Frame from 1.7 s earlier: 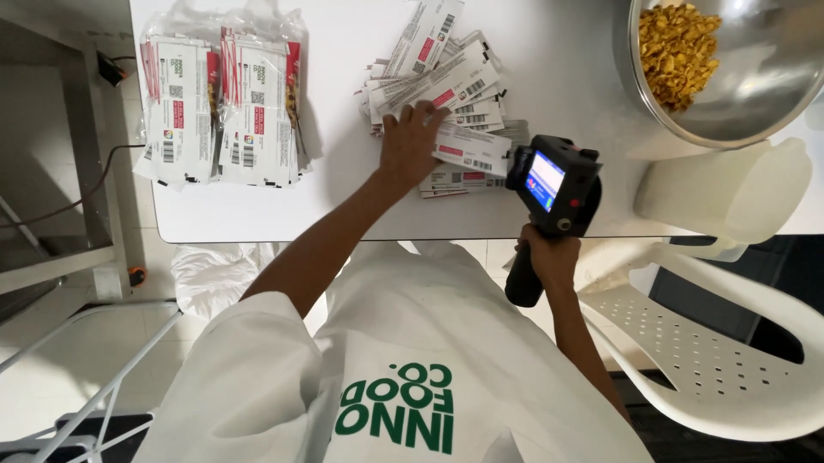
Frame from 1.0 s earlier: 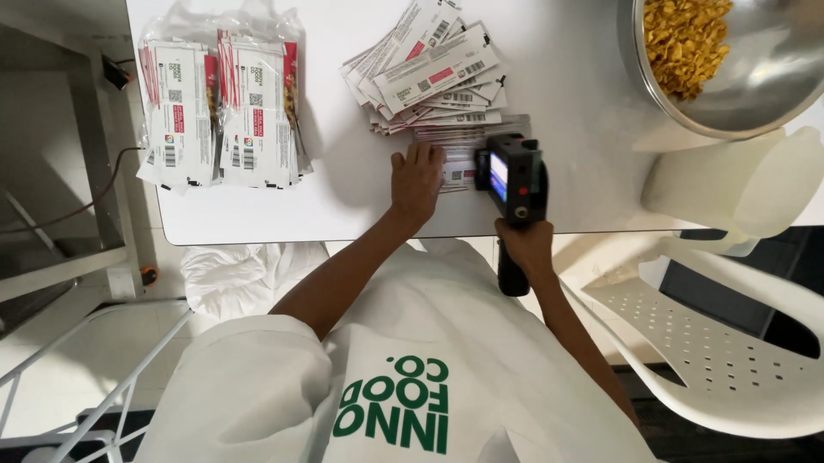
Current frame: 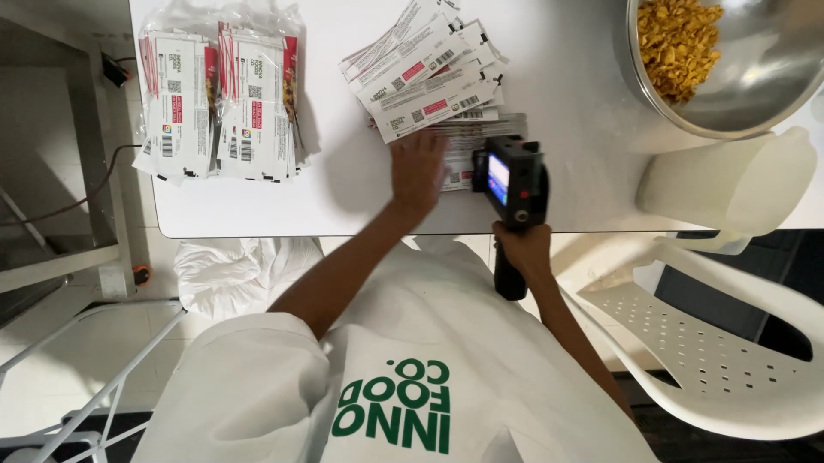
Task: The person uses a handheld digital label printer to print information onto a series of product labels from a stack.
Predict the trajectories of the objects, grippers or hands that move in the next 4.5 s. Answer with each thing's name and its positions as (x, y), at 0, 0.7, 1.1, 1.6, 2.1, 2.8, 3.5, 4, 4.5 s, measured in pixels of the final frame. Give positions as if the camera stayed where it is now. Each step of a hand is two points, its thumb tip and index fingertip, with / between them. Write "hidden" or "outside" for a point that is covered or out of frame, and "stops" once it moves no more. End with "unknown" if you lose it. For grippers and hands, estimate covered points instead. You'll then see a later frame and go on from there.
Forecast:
black handheld label printer: (515, 190) (512, 185) (521, 186) (572, 189) (518, 185) (508, 183) (523, 180) (509, 181) (505, 181)
left hand: (447, 167)/(443, 145) (439, 163)/(443, 155) (439, 131)/(438, 131) (437, 165)/(438, 162) (440, 148)/(442, 133) (439, 170)/(444, 153) (441, 153)/(445, 148) (439, 152)/(443, 148) (441, 160)/(441, 152)
right hand: (495, 230)/(499, 234) (498, 225)/(501, 230) (500, 226)/(502, 233) (536, 225)/(543, 227) (497, 224)/(500, 231) (492, 225)/(494, 231) (507, 219)/(510, 224) (498, 221)/(501, 225) (494, 225)/(499, 224)

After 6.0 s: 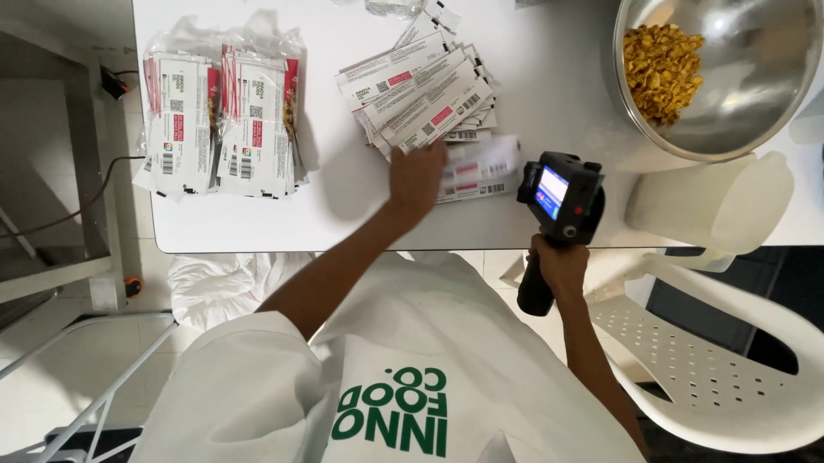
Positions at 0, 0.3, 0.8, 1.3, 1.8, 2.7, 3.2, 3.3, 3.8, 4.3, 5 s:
black handheld label printer: (563, 206) (558, 214) (562, 215) (555, 226) (524, 224) (535, 228) (545, 228) (527, 225) (543, 225) (548, 225) (517, 221)
neat stack of white labels: (470, 183) (470, 183) (476, 160) (482, 191) (464, 204) stops
white product label: (466, 165) (423, 69) stops
white product label: hidden hidden hidden hidden (465, 208) (447, 156) (424, 143) hidden hidden hidden hidden
white product label: hidden hidden hidden hidden hidden (460, 210) (458, 178) (435, 138) hidden hidden hidden
white product label: hidden hidden hidden hidden hidden hidden hidden (459, 207) (451, 163) (425, 144) hidden
white product label: hidden hidden hidden hidden hidden hidden hidden hidden (463, 207) (462, 175) (438, 138)
left hand: (436, 171)/(438, 164) (396, 91)/(390, 59) (459, 196)/(465, 126) (461, 195)/(462, 162) (440, 201)/(438, 202) (419, 168)/(417, 149) (423, 182)/(423, 176) (424, 180)/(425, 158) (426, 170)/(418, 152) (427, 178)/(424, 168) (434, 190)/(436, 169)
right hand: (530, 241)/(534, 242) (530, 253)/(533, 243) (526, 251)/(530, 256) (517, 262)/(523, 259) (506, 261)/(512, 262) (501, 264)/(505, 270) (511, 265)/(516, 271) (497, 262)/(502, 268) (515, 261)/(518, 265) (514, 263)/(518, 270) (493, 259)/(496, 265)

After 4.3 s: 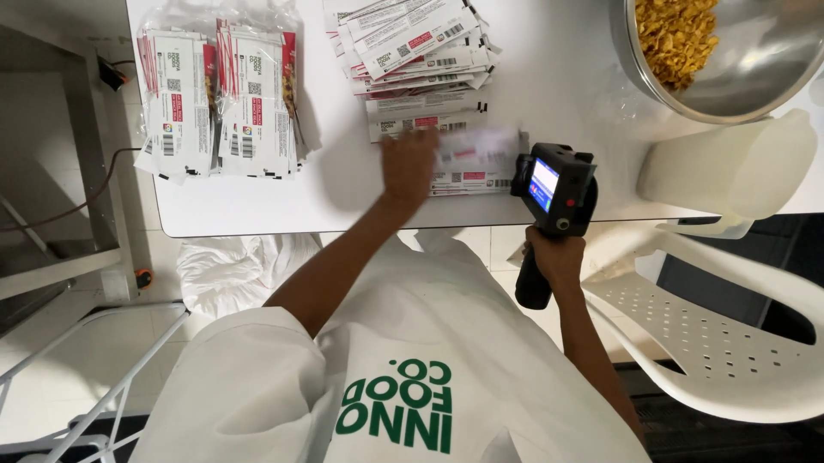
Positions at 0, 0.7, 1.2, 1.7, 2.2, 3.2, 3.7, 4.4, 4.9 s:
black handheld label printer: (556, 195) (524, 193) (536, 193) (548, 193) (555, 193) (542, 190) (522, 189) (556, 188) (529, 192)
white product label: (466, 148) (440, 110) hidden hidden hidden hidden hidden hidden hidden
white product label: hidden (462, 178) (445, 120) hidden hidden hidden hidden hidden hidden
white product label: hidden hidden (465, 176) (454, 130) (432, 109) hidden hidden hidden hidden
white product label: hidden hidden hidden (467, 176) (466, 138) (437, 106) hidden hidden hidden
left hand: (431, 152)/(427, 142) (438, 165)/(439, 142) (428, 147)/(425, 131) (419, 138)/(422, 120) (426, 133)/(428, 127) (442, 159)/(447, 156) (439, 163)/(442, 160) (437, 170)/(448, 162) (441, 176)/(443, 166)
right hand: (522, 236)/(526, 243) (500, 233)/(503, 239) (510, 233)/(513, 239) (517, 232)/(519, 239) (523, 231)/(525, 236) (525, 230)/(532, 233) (508, 231)/(514, 232) (527, 225)/(529, 228) (511, 234)/(515, 237)

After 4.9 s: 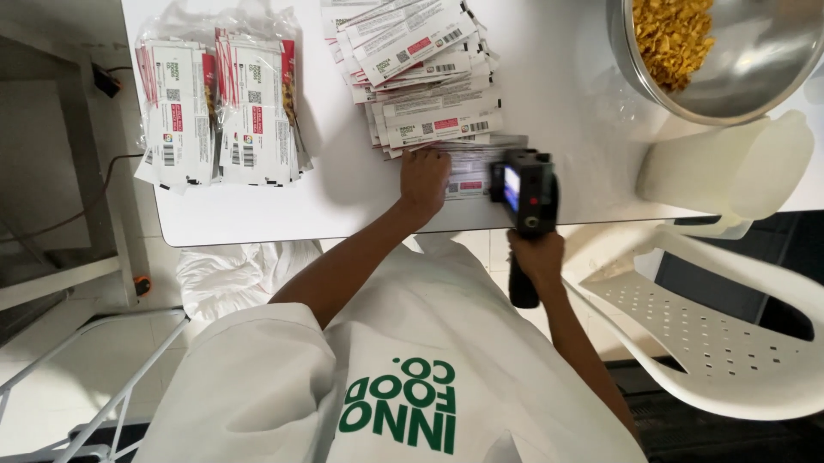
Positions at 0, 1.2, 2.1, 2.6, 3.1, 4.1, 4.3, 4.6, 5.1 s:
black handheld label printer: (528, 197) (543, 202) (517, 192) (507, 192) (525, 193) (516, 195) (522, 193) (529, 196) (549, 195)
white product label: (467, 183) (456, 139) hidden hidden hidden hidden hidden hidden hidden
white product label: hidden hidden hidden hidden hidden hidden (464, 178) (439, 106) (430, 95)
white product label: hidden hidden hidden hidden hidden hidden hidden (459, 180) (453, 130)
left hand: (440, 181)/(442, 171) (435, 144)/(426, 131) (441, 168)/(447, 155) (441, 168)/(443, 159) (438, 166)/(443, 161) (444, 164)/(443, 144) (439, 163)/(441, 161) (425, 145)/(426, 123) (419, 137)/(420, 122)
right hand: (511, 239)/(515, 241) (518, 242)/(521, 249) (500, 230)/(503, 234) (493, 232)/(495, 237) (506, 232)/(510, 235) (494, 238)/(498, 240) (504, 234)/(509, 238) (503, 235)/(509, 240) (523, 233)/(526, 237)

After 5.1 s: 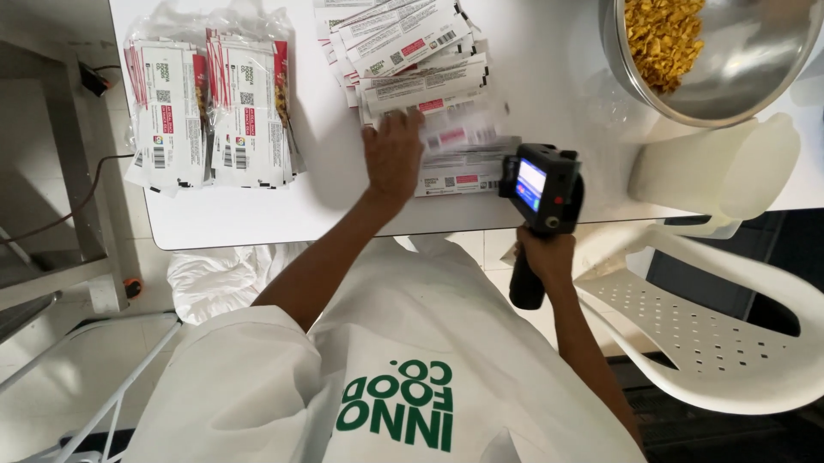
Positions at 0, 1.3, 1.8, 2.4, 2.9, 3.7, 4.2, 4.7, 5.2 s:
black handheld label printer: (543, 195) (519, 190) (562, 190) (541, 190) (578, 204) (559, 205) (536, 195) (506, 188) (506, 187)
white product label: hidden (458, 174) (463, 152) hidden hidden hidden hidden hidden hidden
white product label: hidden hidden hidden (443, 121) (435, 100) hidden hidden hidden hidden
white product label: hidden hidden hidden (460, 172) (464, 169) (436, 104) (406, 96) hidden hidden
left hand: (414, 138)/(415, 122) (438, 153)/(441, 135) (429, 148)/(433, 144) (429, 144)/(433, 127) (457, 205)/(452, 184) (413, 119)/(412, 96) (435, 180)/(436, 175) (435, 161)/(438, 155) (441, 172)/(442, 153)
right hand: (519, 233)/(521, 237) (499, 229)/(503, 234) (527, 229)/(532, 233) (511, 232)/(515, 233) (538, 241)/(543, 235) (531, 243)/(532, 244) (517, 235)/(520, 238) (495, 227)/(498, 230) (493, 230)/(498, 233)

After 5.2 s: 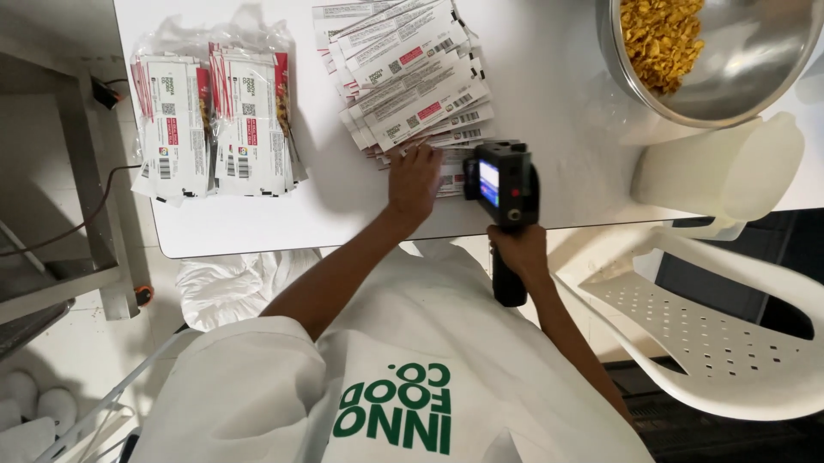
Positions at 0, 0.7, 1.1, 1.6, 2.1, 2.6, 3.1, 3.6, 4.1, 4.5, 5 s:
black handheld label printer: (505, 192) (570, 213) (564, 208) (546, 203) (533, 200) (509, 196) (506, 194) (553, 201) (532, 201) (542, 193) (550, 195)
loose pile of white labels: (408, 77) (408, 77) (406, 64) (406, 74) (415, 62) stops
white product label: (452, 181) (464, 137) (422, 54) (424, 54) (424, 54) (424, 54) (424, 54) (424, 54) hidden hidden hidden
white product label: hidden hidden hidden hidden hidden hidden (453, 183) (463, 154) (420, 118) hidden hidden
white product label: hidden hidden hidden hidden hidden hidden hidden hidden (461, 189) (453, 111) (445, 114)
left hand: (440, 178)/(440, 159) (426, 147)/(424, 149) (405, 87)/(406, 68) (465, 205)/(456, 144) (435, 183)/(435, 180) (434, 174)/(436, 163) (441, 177)/(442, 157) (439, 160)/(427, 162) (422, 186)/(423, 185) (429, 143)/(429, 114) (440, 176)/(444, 169)
right hand: (492, 235)/(497, 238) (530, 250)/(539, 247) (530, 249)/(535, 238) (513, 246)/(517, 247) (510, 239)/(514, 243) (494, 236)/(498, 238) (492, 237)/(495, 240) (519, 239)/(523, 243) (515, 240)/(520, 242) (521, 235)/(524, 241) (524, 232)/(531, 236)

